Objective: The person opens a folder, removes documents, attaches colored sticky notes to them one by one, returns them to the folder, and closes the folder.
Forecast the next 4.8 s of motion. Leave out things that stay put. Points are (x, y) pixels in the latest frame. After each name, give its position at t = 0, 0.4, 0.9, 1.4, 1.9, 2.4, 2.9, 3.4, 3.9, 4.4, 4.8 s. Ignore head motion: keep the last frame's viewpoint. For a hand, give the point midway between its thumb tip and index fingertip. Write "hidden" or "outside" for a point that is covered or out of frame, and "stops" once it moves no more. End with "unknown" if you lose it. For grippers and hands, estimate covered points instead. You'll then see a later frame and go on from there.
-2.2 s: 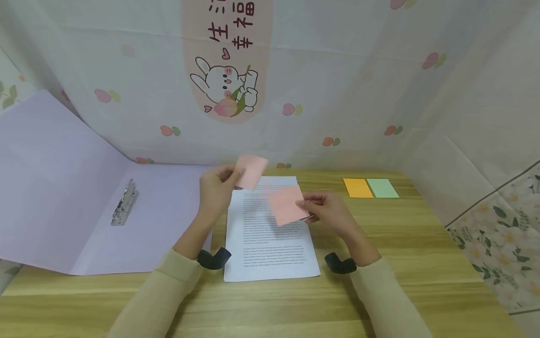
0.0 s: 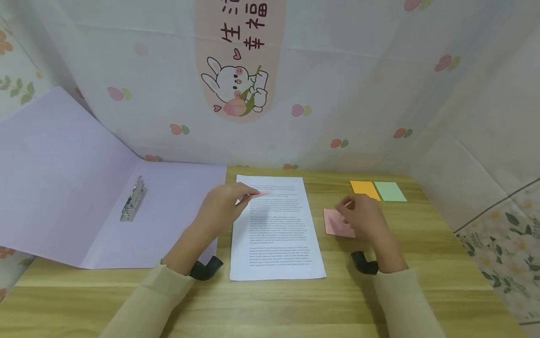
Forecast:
single pink sticky note: (258, 194) (272, 209) (266, 213) (261, 214) (260, 225) stops
left hand: (258, 198) (264, 211) (262, 211) (251, 209) (250, 219) (250, 220) (250, 220) (251, 220) (256, 224) stops
right hand: (339, 210) (282, 208) (280, 203) (276, 208) (274, 218) (274, 217) (273, 218) (274, 219) (275, 219) (274, 220) (256, 225)

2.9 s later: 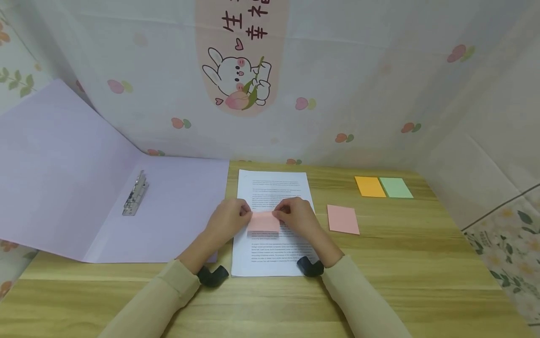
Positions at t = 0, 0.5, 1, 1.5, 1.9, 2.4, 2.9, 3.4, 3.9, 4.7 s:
right hand: (276, 214) (276, 215) (278, 215) (276, 217) (259, 221) (269, 223) (284, 223) (341, 190) (373, 189) (376, 192)

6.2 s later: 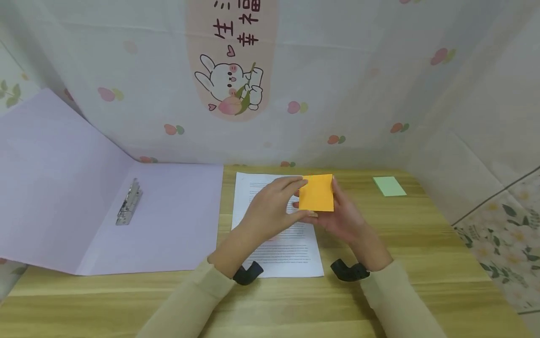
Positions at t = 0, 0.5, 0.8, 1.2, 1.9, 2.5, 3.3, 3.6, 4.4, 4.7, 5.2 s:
orange sticky note pad: (316, 192) (309, 200) (310, 200) (311, 202) (304, 202) (330, 188) (360, 196) (370, 214) (366, 219) stops
single orange sticky note: hidden hidden hidden (310, 189) (294, 184) (277, 174) (295, 199) (292, 199) (294, 202) (293, 202) (293, 206)
left hand: (309, 199) (315, 204) (315, 205) (308, 200) (290, 183) (273, 175) (289, 203) (288, 204) (292, 206) (295, 212) (285, 208)
right hand: (322, 181) (312, 190) (312, 189) (315, 188) (308, 199) (338, 188) (373, 200) (383, 223) (308, 203) (304, 201) (304, 199)

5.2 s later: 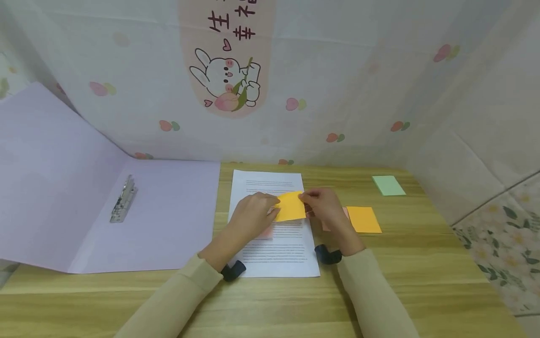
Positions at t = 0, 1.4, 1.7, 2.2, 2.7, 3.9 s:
left hand: (282, 208) (280, 217) (280, 215) (278, 215) (280, 215) (285, 221)
right hand: (302, 198) (301, 204) (282, 208) (283, 210) (294, 212) (385, 188)

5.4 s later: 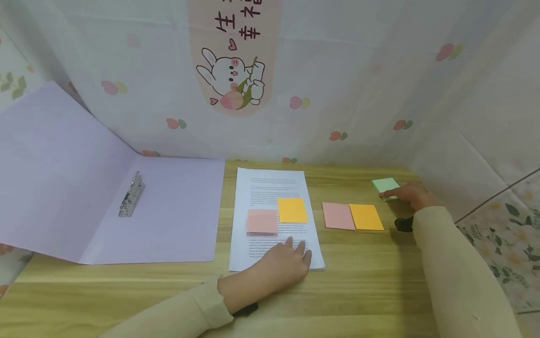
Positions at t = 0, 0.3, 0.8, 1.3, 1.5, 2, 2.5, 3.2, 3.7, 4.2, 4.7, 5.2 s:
green sticky note pad: (386, 188) (388, 188) (389, 188) (389, 188) (389, 188) (387, 189) (372, 186) (341, 195) (322, 202) (312, 203) (295, 204) (295, 204)
stapled printed white document: (275, 219) (276, 218) (276, 217) (276, 218) (276, 218) (273, 216) (260, 214) (243, 214) stops
left hand: (309, 259) (303, 260) (299, 256) (295, 243) (285, 237) (241, 223) (203, 223) (154, 222) (145, 228) (179, 225) (296, 213) (297, 210)
right hand: (399, 191) (401, 192) (402, 191) (398, 194) (393, 193) (401, 186) (381, 185) (350, 194) (331, 202) (320, 203) (299, 204) (297, 198)

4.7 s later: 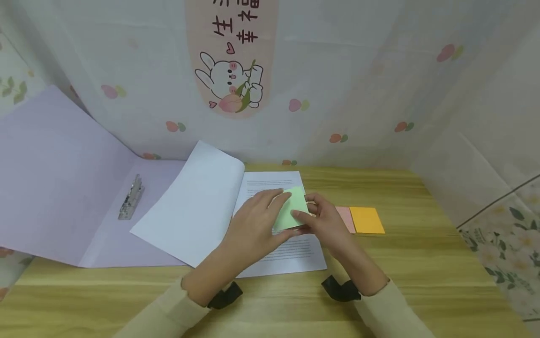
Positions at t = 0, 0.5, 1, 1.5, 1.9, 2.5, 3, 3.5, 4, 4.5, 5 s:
green sticky note pad: (291, 208) (292, 209) (287, 204) (289, 207) (286, 211) (287, 215) (287, 216) (318, 212) (380, 212) (396, 219) (394, 222)
single green sticky note: hidden hidden hidden (287, 197) (285, 199) (282, 198) (272, 195) (245, 178) (251, 195) (256, 198) (257, 200)
left hand: (294, 216) (296, 213) (291, 209) (288, 209) (284, 204) (274, 200) (262, 192) (237, 181) (243, 199) (248, 203) (250, 206)
right hand: (298, 208) (296, 201) (296, 195) (295, 196) (291, 202) (296, 211) (298, 217) (331, 213) (394, 214) (415, 220) (413, 225)

